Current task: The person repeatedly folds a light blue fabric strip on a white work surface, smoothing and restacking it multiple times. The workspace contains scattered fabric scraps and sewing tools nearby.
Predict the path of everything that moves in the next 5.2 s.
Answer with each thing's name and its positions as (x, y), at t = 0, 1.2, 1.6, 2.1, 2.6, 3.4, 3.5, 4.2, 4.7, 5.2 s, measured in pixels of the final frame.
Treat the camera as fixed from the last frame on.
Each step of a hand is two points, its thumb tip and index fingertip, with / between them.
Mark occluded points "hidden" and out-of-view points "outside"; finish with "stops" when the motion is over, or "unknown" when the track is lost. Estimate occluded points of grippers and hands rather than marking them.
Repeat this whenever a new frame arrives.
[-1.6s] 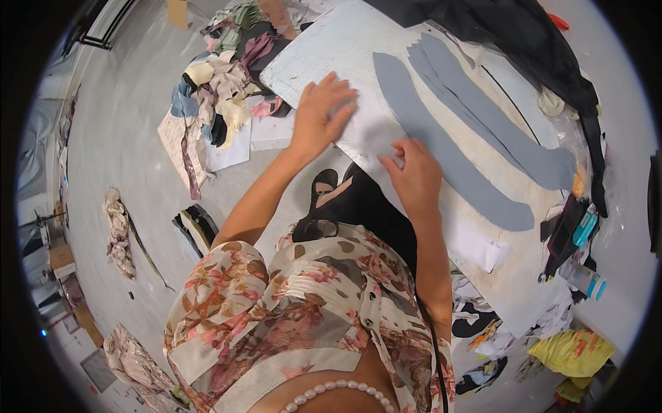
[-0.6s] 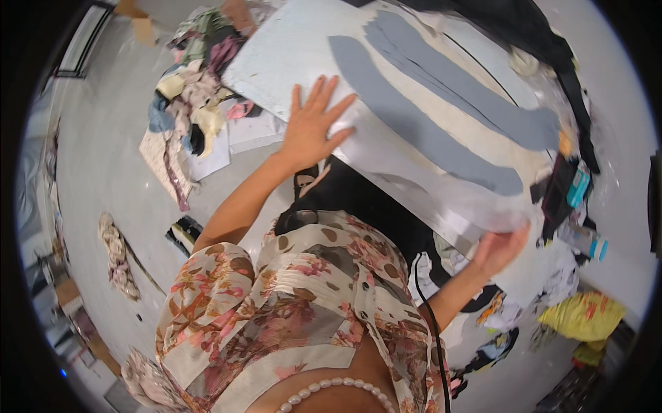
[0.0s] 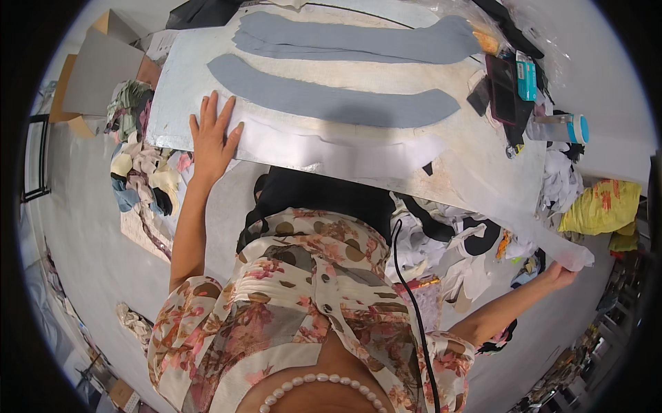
translucent white interfacing strip: (509, 219) (378, 130) (378, 138) (319, 108) (316, 103) (328, 108) (329, 108) (358, 119) (300, 103) (298, 104)
left hand: (239, 128)/(232, 99) (365, 49)/(374, 43) (291, 71)/(297, 70) (231, 70)/(228, 76) (228, 65)/(218, 65) (286, 75)/(274, 46) (292, 77)/(280, 47) (353, 113)/(356, 78) (378, 125)/(388, 87) (376, 124)/(387, 92)
right hand: (578, 262)/(581, 252) (388, 94)/(388, 64) (422, 163)/(420, 135) (366, 129)/(364, 105) (358, 124)/(357, 94) (375, 116)/(378, 83) (376, 116)/(378, 83) (399, 117)/(401, 85) (411, 115)/(416, 85) (434, 111)/(445, 86)

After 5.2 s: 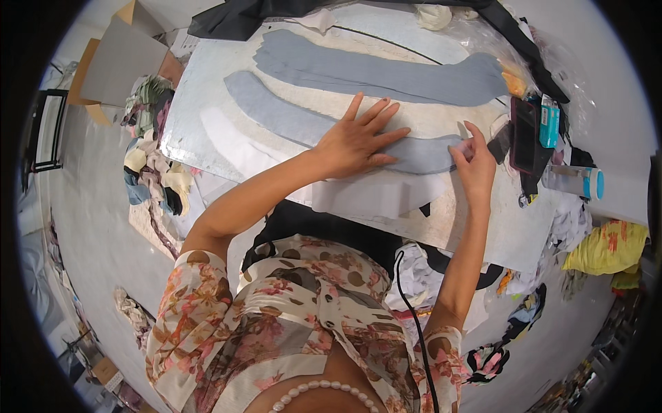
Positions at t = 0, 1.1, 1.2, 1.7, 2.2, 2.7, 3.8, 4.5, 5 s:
translucent white interfacing strip: (316, 128) (353, 137) (353, 137) (353, 137) (353, 137) (353, 137) (353, 137) hidden hidden
light blue curved fabric strip: (378, 75) (404, 82) (393, 78) (396, 74) (358, 62) (362, 157) (325, 148) (328, 134) (330, 135)
left hand: (391, 161)/(405, 129) (355, 136)/(359, 118) (319, 123)/(319, 110) (295, 57)/(307, 66) (294, 35)/(295, 37) (277, 100)/(279, 109) (242, 101)/(241, 106) (247, 86)/(244, 91) (271, 86)/(262, 67)
right hand: (451, 151)/(465, 125) (323, 57)/(325, 53) (309, 53)/(313, 50) (312, 46)/(315, 45) (389, 70)/(385, 54) (437, 201)/(441, 184) (374, 170)/(378, 152) (366, 158)/(372, 138) (366, 153)/(373, 132)

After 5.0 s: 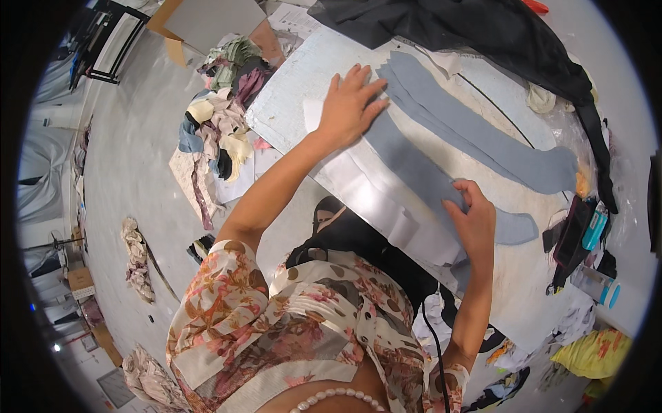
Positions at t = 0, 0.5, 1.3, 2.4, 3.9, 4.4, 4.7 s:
light blue curved fabric strip: (419, 173) (426, 182) (433, 188) (463, 208) (431, 172) stops
translucent white interfacing strip: (378, 198) (378, 198) (378, 198) (378, 198) (378, 198) (380, 185) (379, 190)
left hand: (382, 104)/(378, 81) (410, 135)/(409, 102) (424, 163)/(441, 135) (457, 214)/(479, 188) (380, 196)/(394, 166) (333, 159)/(340, 144) (358, 171)/(362, 158)
right hand: (446, 203)/(458, 187) (454, 209)/(465, 190) (479, 224)/(491, 205) (515, 227)/(532, 212) (512, 276)/(518, 274) (375, 194)/(384, 190) (379, 192)/(388, 189)

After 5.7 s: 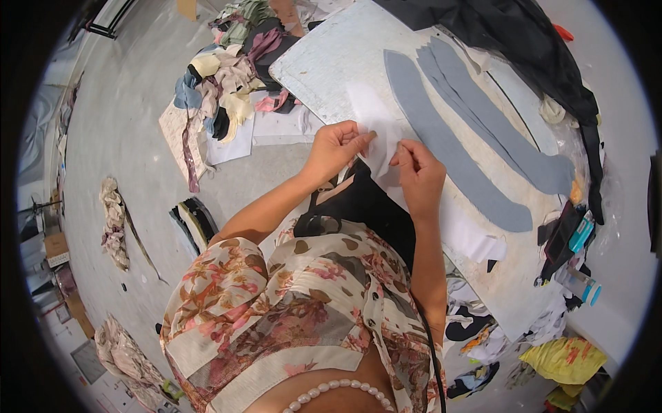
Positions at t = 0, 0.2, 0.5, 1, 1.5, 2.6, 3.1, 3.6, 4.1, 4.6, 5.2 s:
translucent white interfacing strip: (388, 160) (398, 162) (407, 160) (388, 159) (391, 163) (494, 345) (506, 269) (488, 237) (443, 165) (441, 144) (449, 154)
left hand: (370, 136)/(370, 141) (361, 128)/(360, 135) (355, 120)/(353, 110) (374, 135)/(377, 136) (381, 134)/(373, 136) (347, 101)/(336, 98) (468, 240)/(482, 227) (485, 169)/(483, 172) (396, 73)/(387, 78) (386, 61)/(377, 58) (422, 94)/(427, 66)
right hand: (399, 149)/(397, 146) (417, 149)/(412, 146) (423, 154)/(418, 149) (395, 137)/(394, 130) (400, 134)/(399, 133) (517, 382)/(517, 379) (523, 242)/(523, 231) (490, 253)/(502, 227) (463, 208)/(474, 185) (464, 192)/(476, 172) (468, 185)/(481, 166)

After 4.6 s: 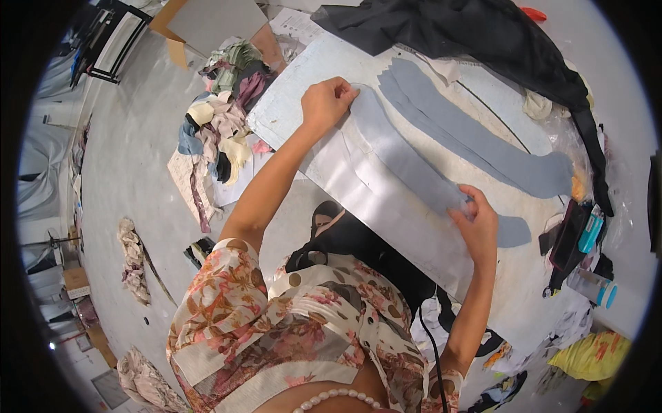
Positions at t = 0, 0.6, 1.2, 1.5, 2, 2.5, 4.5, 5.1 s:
translucent white interfacing strip: (414, 170) (422, 179) (439, 199) (459, 216) (460, 214) (463, 215) (515, 229) (515, 229)
light blue curved fabric strip: (474, 136) (474, 136) (474, 136) (474, 136) (474, 136) (474, 136) (420, 176) (417, 174)
left hand: (355, 93)/(346, 92) (393, 120)/(395, 90) (437, 179)/(453, 153) (457, 210)/(472, 182) (453, 212)/(472, 187) (453, 212)/(472, 187) (358, 101)/(352, 108) (358, 94)/(349, 80)
right hand: (451, 213)/(461, 190) (455, 205)/(466, 183) (466, 208)/(481, 186) (488, 235)/(500, 212) (507, 235)/(524, 221) (518, 220)/(516, 219) (450, 231)/(461, 214) (453, 208)/(463, 191)

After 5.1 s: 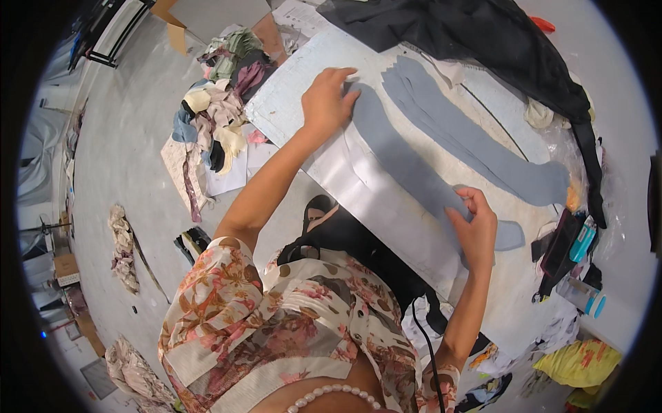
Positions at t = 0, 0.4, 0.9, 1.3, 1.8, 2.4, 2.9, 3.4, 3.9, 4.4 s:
light blue curved fabric strip: (414, 173) (420, 182) (428, 193) (429, 195) (456, 218) (452, 215) (427, 181) stops
left hand: (360, 89)/(351, 75) (405, 127)/(406, 94) (431, 176)/(446, 146) (426, 174)/(442, 145) (455, 216)/(472, 188) (453, 219)/(469, 190) (415, 162)/(431, 134) (315, 142)/(313, 122) (311, 139)/(307, 120) (331, 144)/(322, 115)
right hand: (448, 210)/(459, 194) (450, 208)/(460, 191) (460, 217)/(472, 197) (473, 224)/(487, 205) (500, 242)/(513, 226) (514, 229)/(523, 226) (478, 235)/(480, 235) (374, 201)/(380, 195) (354, 172)/(357, 172) (375, 179)/(375, 174)

